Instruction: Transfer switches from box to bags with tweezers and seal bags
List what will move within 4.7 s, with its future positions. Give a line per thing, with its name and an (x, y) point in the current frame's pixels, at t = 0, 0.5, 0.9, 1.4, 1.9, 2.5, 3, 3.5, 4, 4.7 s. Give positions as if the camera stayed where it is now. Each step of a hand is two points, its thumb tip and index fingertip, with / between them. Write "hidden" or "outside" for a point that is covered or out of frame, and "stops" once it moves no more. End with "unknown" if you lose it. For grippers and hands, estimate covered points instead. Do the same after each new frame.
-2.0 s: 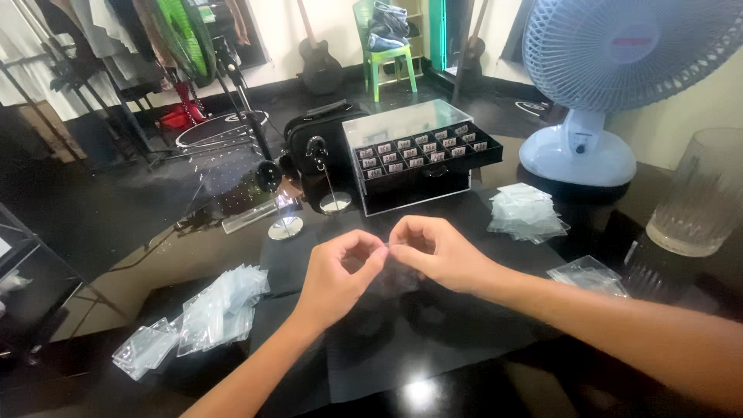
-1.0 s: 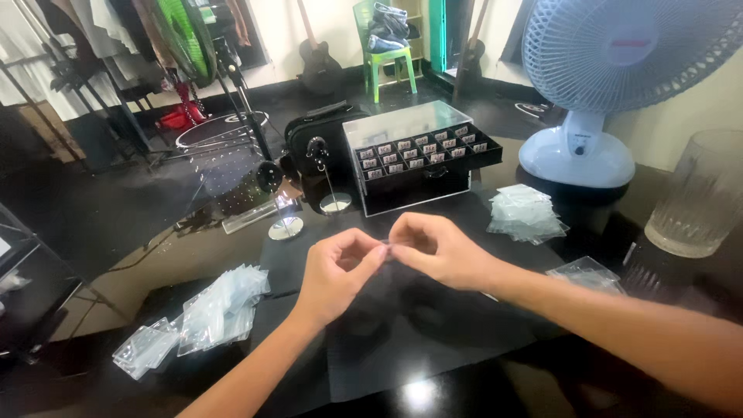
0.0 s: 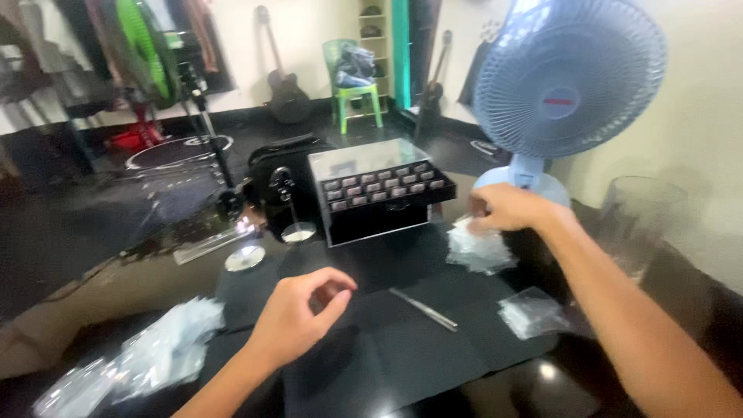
metal tweezers: (425, 310) (425, 310) (425, 310) (425, 310) (425, 310) (425, 310) (425, 310) (428, 316) (413, 180) (420, 159)
small clear zip bag: hidden hidden (141, 380) (274, 295) (360, 296) (360, 309) (362, 297) (340, 282) stops
left hand: (346, 297)/(353, 295) (159, 326)/(158, 328) (140, 386)/(144, 370) (275, 284)/(282, 271) (363, 272)/(363, 269) (353, 290)/(358, 292) (382, 324)/(371, 294) (357, 283)/(351, 264) (353, 288)/(349, 267) (359, 291)/(356, 268)
right hand: (472, 230)/(478, 216) (451, 263)/(481, 259) (439, 281)/(454, 284) (372, 271)/(364, 266) (371, 273)/(368, 285) (370, 288)/(367, 290) (373, 292)/(371, 296) (403, 300)/(414, 299) (414, 182)/(417, 173) (408, 164)/(420, 164)

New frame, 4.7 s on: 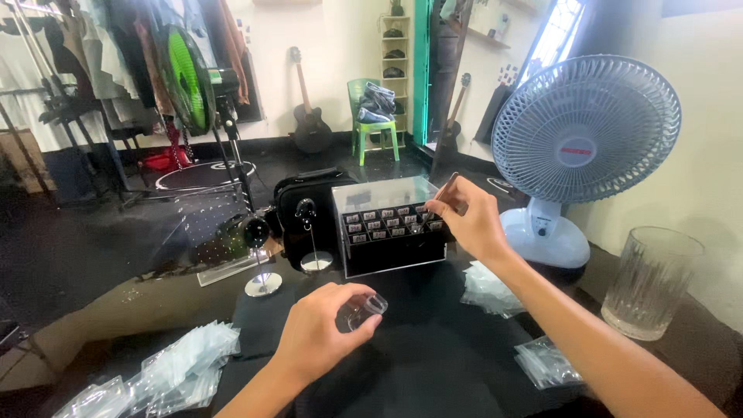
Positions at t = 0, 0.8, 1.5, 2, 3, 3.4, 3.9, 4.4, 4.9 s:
metal tweezers: (439, 199) (435, 202) (413, 238) (410, 251) (434, 347) stops
small clear zip bag: (362, 311) (364, 313) (368, 313) (375, 318) (389, 330) (396, 332) (383, 327) (379, 324) (379, 318)
left hand: (375, 322)/(374, 299) (377, 323)/(375, 305) (378, 314)/(370, 299) (387, 320)/(371, 299) (381, 316)/(378, 319) (382, 320)/(382, 325) (376, 307)/(372, 318) (376, 305)/(372, 308) (368, 299)/(370, 301)
right hand: (427, 202)/(438, 203) (422, 208)/(436, 210) (407, 236)/(414, 235) (399, 253)/(404, 256) (391, 304)/(389, 304) (389, 316)/(385, 315) (389, 310)/(387, 313) (389, 306)/(387, 307) (393, 304)/(392, 306)

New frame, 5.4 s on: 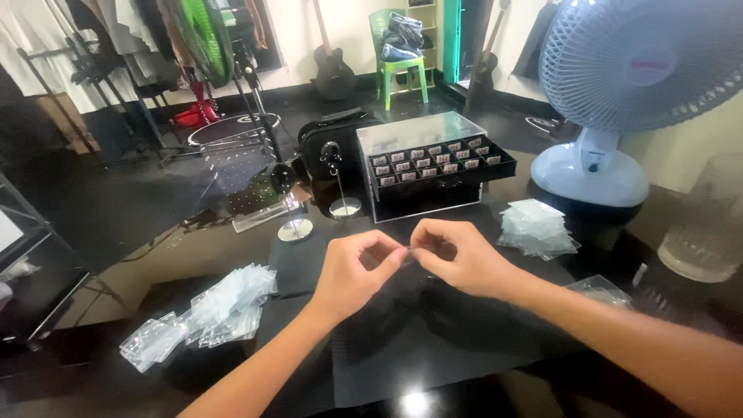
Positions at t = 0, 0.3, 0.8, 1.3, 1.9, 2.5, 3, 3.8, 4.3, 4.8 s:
small clear zip bag: (410, 271) (411, 265) (538, 205) (527, 218) hidden hidden hidden hidden hidden hidden
small clear zip bag: hidden hidden hidden hidden (211, 318) (395, 242) (402, 276) (401, 293) (399, 279) (399, 279)
left hand: (404, 252)/(405, 254) (406, 251)/(406, 251) (407, 267)/(410, 269) (349, 266)/(324, 280) (193, 325)/(191, 320) (387, 242)/(393, 238) (402, 268)/(398, 244) (397, 273)/(397, 273) (410, 303)/(405, 266) (405, 289)/(399, 271)
right hand: (417, 252)/(413, 255) (422, 248)/(418, 247) (532, 195)/(547, 200) (538, 188)/(551, 180) (492, 238)/(503, 246) (419, 240)/(409, 244) (414, 255)/(410, 262) (414, 276)/(410, 278) (408, 276)/(404, 274) (407, 269)/(408, 268)

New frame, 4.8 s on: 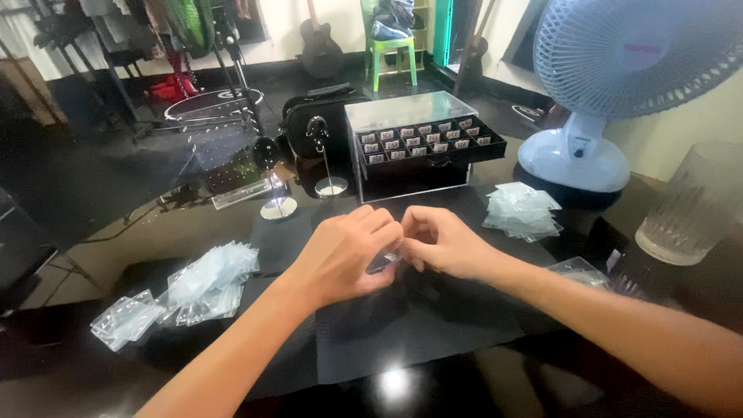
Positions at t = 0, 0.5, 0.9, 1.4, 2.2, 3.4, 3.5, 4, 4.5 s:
metal tweezers: hidden hidden (446, 267) (428, 217) (458, 110) (407, 185) (404, 189) (430, 257) (473, 271)
small clear zip bag: (387, 257) (386, 242) (362, 220) (361, 229) (368, 234) (382, 239) (382, 237) (376, 246) (405, 233)
left hand: (393, 266)/(388, 249) (395, 261)/(392, 225) (378, 236)/(362, 216) (382, 243)/(373, 216) (387, 249)/(380, 219) (408, 249)/(394, 219) (409, 249)/(395, 218) (372, 210)/(379, 240) (395, 223)/(392, 223)
right hand: (395, 247)/(396, 246) (400, 237)/(400, 243) (432, 264)/(443, 258) (434, 225)/(428, 231) (454, 124)/(460, 118) (406, 192)/(408, 183) (403, 199)/(405, 188) (437, 266)/(443, 264) (400, 225)/(399, 227)

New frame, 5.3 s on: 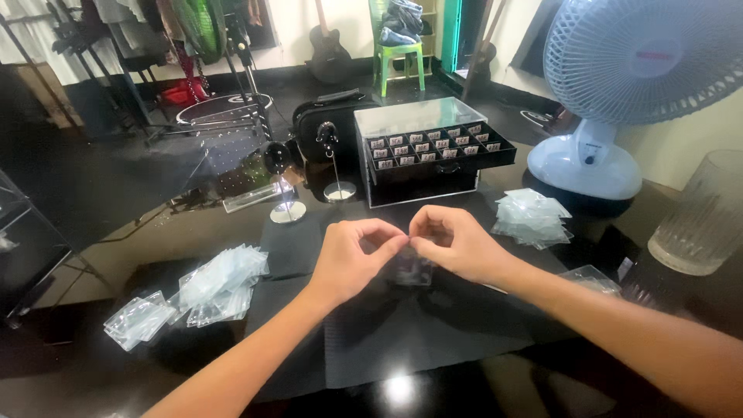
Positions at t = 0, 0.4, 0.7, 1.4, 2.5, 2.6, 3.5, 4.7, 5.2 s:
small clear zip bag: (412, 261) (413, 260) (409, 257) (401, 258) (530, 197) (530, 202) hidden hidden hidden
small clear zip bag: hidden hidden hidden hidden hidden hidden (195, 287) (394, 260) (393, 283)
left hand: (403, 239)/(405, 240) (404, 239)/(406, 237) (402, 241)/(399, 239) (403, 239)/(399, 240) (409, 255)/(414, 257) (406, 258)/(411, 261) (194, 299)/(193, 273) (403, 241)/(401, 237) (401, 262)/(400, 253)
right hand: (413, 242)/(410, 241) (413, 241)/(410, 240) (414, 239)/(412, 238) (414, 239)/(411, 239) (532, 184)/(534, 181) (533, 189)/(537, 179) (461, 249)/(473, 253) (414, 246)/(417, 255) (405, 265)/(406, 272)

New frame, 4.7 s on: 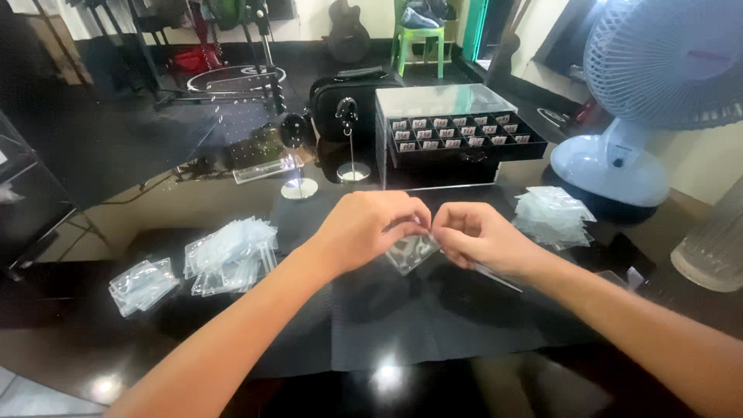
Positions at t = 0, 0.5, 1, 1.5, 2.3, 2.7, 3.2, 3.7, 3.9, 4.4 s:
small clear zip bag: (412, 248) (410, 272) (415, 249) (419, 244) (419, 253) (421, 265) (421, 258) (420, 244) stops
left hand: (425, 229)/(423, 225) (420, 251)/(420, 241) (425, 281)/(425, 228) (429, 265)/(434, 222) (440, 265)/(440, 232) (422, 253)/(425, 249) (418, 264)/(417, 245) (427, 261)/(434, 226) stops
right hand: (433, 236)/(436, 245) (425, 255)/(425, 262) (426, 256)/(424, 262) (430, 246)/(430, 255) (426, 243)/(428, 258) (423, 253)/(430, 265) (429, 249)/(433, 261) (427, 244)/(426, 253) stops

